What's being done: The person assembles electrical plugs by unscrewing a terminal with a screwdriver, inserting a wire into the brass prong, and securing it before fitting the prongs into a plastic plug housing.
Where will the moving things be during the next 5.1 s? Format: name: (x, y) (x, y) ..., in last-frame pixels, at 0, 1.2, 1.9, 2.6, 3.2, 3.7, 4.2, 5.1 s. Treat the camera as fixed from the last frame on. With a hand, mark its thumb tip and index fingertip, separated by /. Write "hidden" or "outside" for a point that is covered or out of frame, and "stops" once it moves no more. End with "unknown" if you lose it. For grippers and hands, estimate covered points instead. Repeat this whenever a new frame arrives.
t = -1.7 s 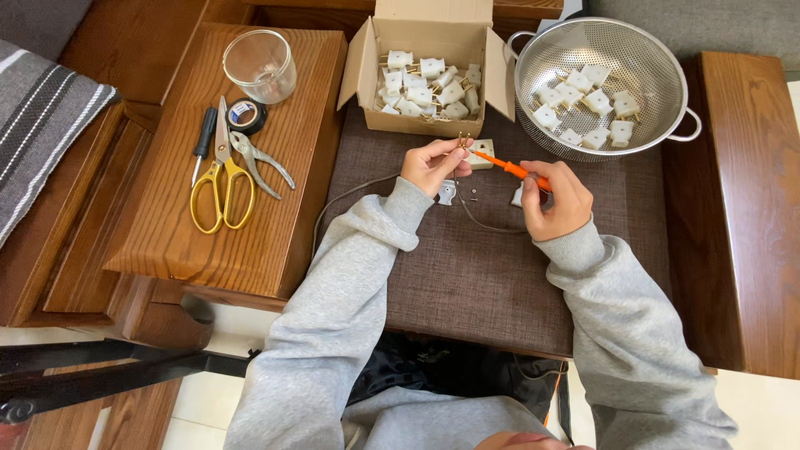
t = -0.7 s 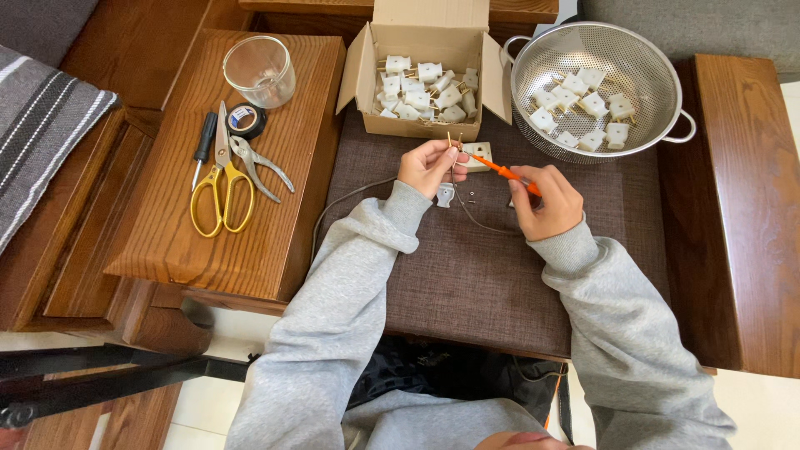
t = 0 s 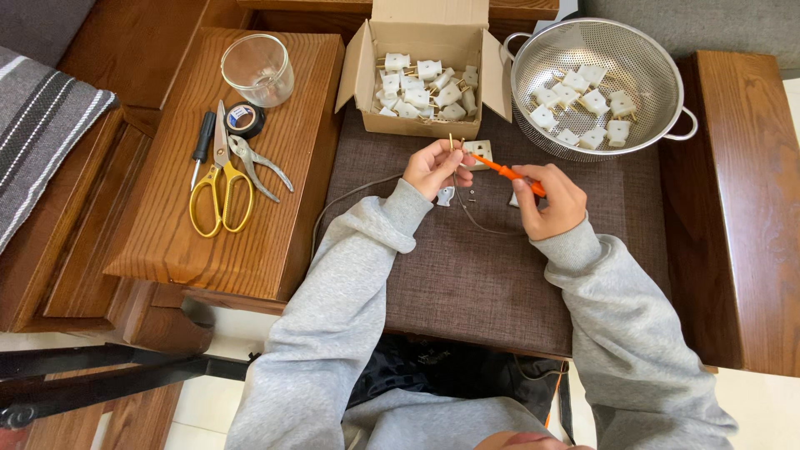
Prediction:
orange screwdriver: (506, 172) (508, 172) (510, 174) (510, 172) (514, 173) (516, 171) (542, 161) (532, 170)
brass plug prong: (462, 141) (461, 142) (460, 144) (462, 145) (463, 146) (463, 147) (460, 141) (497, 182)
brass plug prong: (451, 141) (451, 140) (449, 141) (449, 144) (449, 144) (450, 145) (445, 141) (480, 182)
left hand: (460, 152)/(466, 148) (457, 152)/(464, 148) (459, 153)/(463, 148) (461, 154)/(462, 146) (462, 155)/(464, 147) (463, 155)/(465, 148) (458, 148)/(459, 142) (491, 193)/(491, 179)
right hand: (518, 178)/(513, 171) (526, 176)/(517, 170) (527, 175)/(520, 173) (521, 175)/(516, 172) (535, 172)/(528, 166) (542, 170)/(530, 161) (554, 163)/(548, 159) (495, 189)/(493, 191)

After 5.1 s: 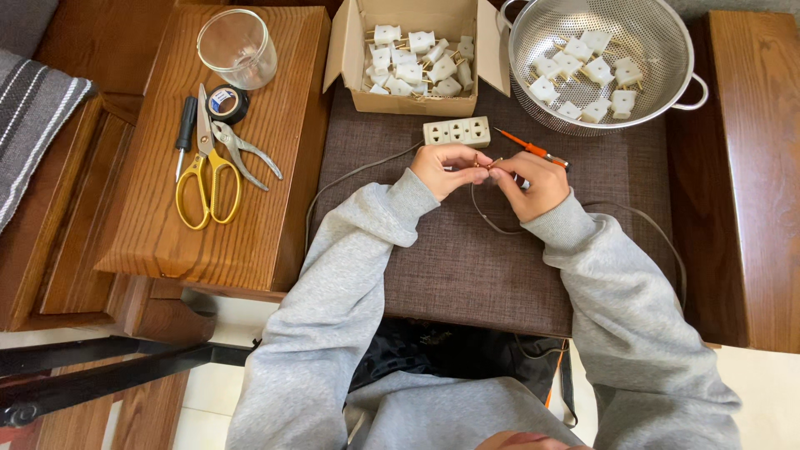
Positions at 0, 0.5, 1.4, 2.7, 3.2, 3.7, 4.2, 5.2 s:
orange screwdriver: (531, 149) (531, 149) (531, 149) (531, 147) (505, 151) (504, 153) (506, 153) (516, 151)
gray electrical cord: (484, 217) (484, 217) (484, 218) (493, 207) (488, 200) stops
brass plug prong: (478, 162) (478, 162) (474, 161) (471, 143) (454, 120) (456, 124) (457, 124) (463, 133)
left hand: (489, 174)/(488, 159) (485, 172)/(487, 161) (482, 169)/(483, 161) (476, 155)/(484, 136) (457, 135)/(456, 116) (459, 135)/(459, 122) (461, 136)/(461, 124) (464, 141)/(463, 132)
right hand: (493, 169)/(491, 172) (494, 168)/(496, 167) (493, 171)/(496, 169) (539, 160)/(542, 144) (517, 157)/(512, 146) (518, 158)/(510, 150) (523, 157)/(513, 151) (522, 150)/(519, 142)

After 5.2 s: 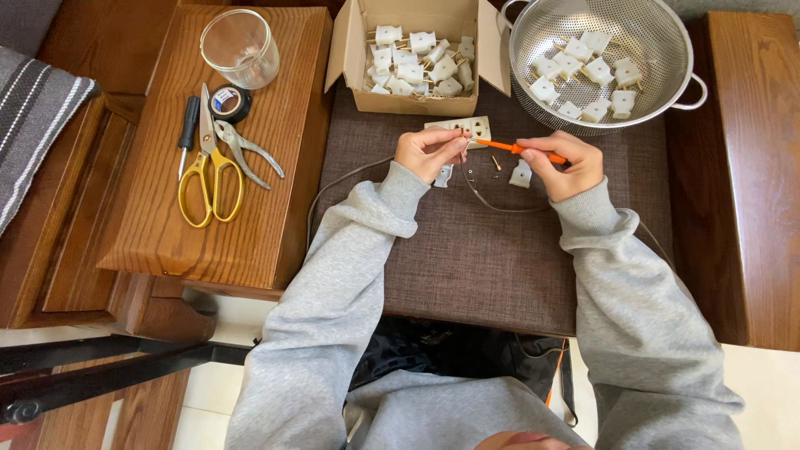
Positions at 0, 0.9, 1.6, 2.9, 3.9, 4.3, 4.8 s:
brass plug prong: (464, 132) (464, 129) (478, 141) (486, 162) (483, 150) (489, 158) (490, 160)
left hand: (465, 141)/(464, 131) (466, 136)/(465, 125) (478, 152)/(480, 138) (489, 165)/(491, 159) (484, 161)/(486, 144) (487, 168)/(488, 156) (489, 169)/(490, 156)
right hand: (523, 149)/(520, 141) (528, 149)/(524, 148) (523, 148)/(522, 143) (484, 181)/(488, 172) (490, 172)/(491, 160) (492, 166)/(493, 162) (496, 164)/(495, 164)

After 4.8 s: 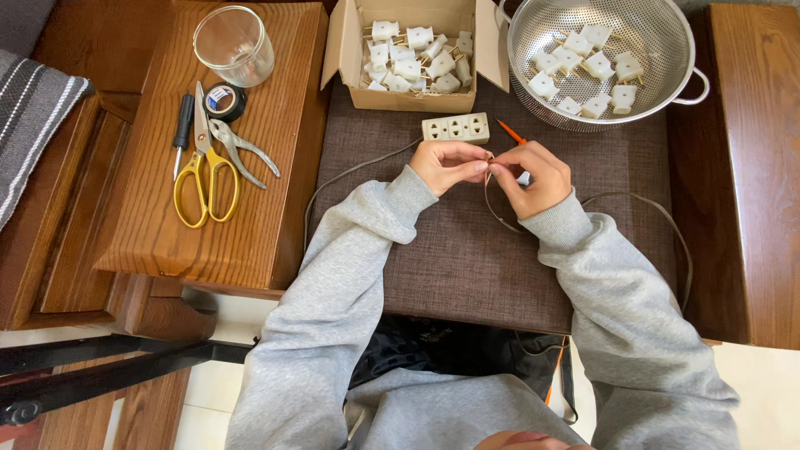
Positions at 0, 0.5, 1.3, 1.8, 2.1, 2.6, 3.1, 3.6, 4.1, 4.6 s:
right hand: (494, 162)/(493, 162) (495, 163)/(498, 159) (486, 179)/(488, 185) (491, 165)/(493, 162) (487, 170)/(493, 164) (481, 180)/(483, 182) (489, 165)/(491, 162) (492, 167)/(493, 165) (489, 168)/(491, 168) (491, 165)/(492, 161)

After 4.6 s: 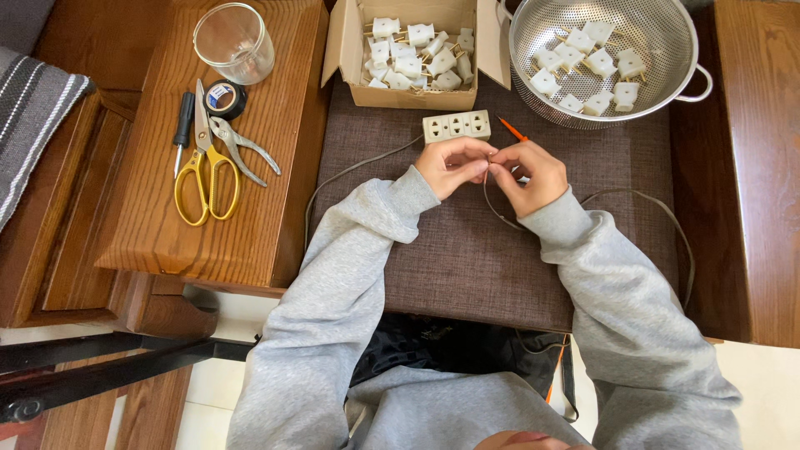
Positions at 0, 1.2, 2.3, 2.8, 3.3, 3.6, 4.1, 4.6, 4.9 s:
left hand: (489, 164)/(495, 150) (486, 168)/(488, 155) (488, 168)/(489, 154) (484, 163)/(487, 152) (486, 171)/(491, 159) (486, 171)/(489, 153) (486, 174)/(491, 151) (480, 153)/(487, 136) (484, 150)/(487, 140)
right hand: (492, 162)/(493, 159) (493, 167)/(498, 155) (493, 165)/(497, 158) (510, 159)/(509, 154) (498, 158)/(494, 154) (498, 160)/(498, 154) (512, 152)/(510, 145) (514, 148)/(509, 146) (489, 171)/(486, 165)

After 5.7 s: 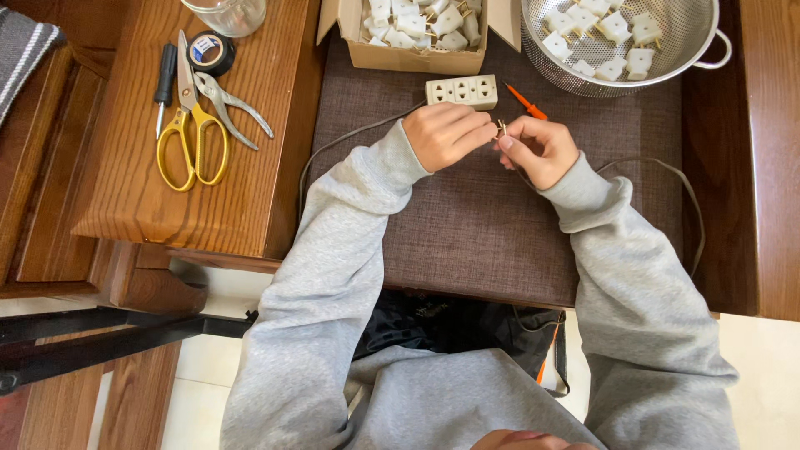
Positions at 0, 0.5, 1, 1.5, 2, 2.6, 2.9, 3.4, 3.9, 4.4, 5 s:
gray electrical cord: (525, 179) (527, 178) (524, 183) (522, 182) (522, 182) (508, 172) (507, 171) (510, 167) (512, 169) (510, 165) (526, 128)
left hand: (491, 130)/(492, 128) (481, 122)/(485, 112) (493, 146)/(495, 146) (485, 138)/(487, 139) (483, 132)/(484, 136) (492, 138)/(497, 116) (487, 141)/(494, 118) (467, 97)/(469, 92) (492, 141)/(494, 108) (470, 105)/(470, 78) (468, 91)/(470, 68)
right hand: (501, 138)/(496, 148) (502, 142)/(498, 151) (496, 149)/(493, 156) (496, 147)/(491, 151) (497, 146)/(493, 151) (485, 158)/(484, 159) (488, 154)/(485, 154) (493, 149)/(494, 152) (494, 148)/(491, 146) (492, 149)/(493, 145) (516, 124)/(516, 125)

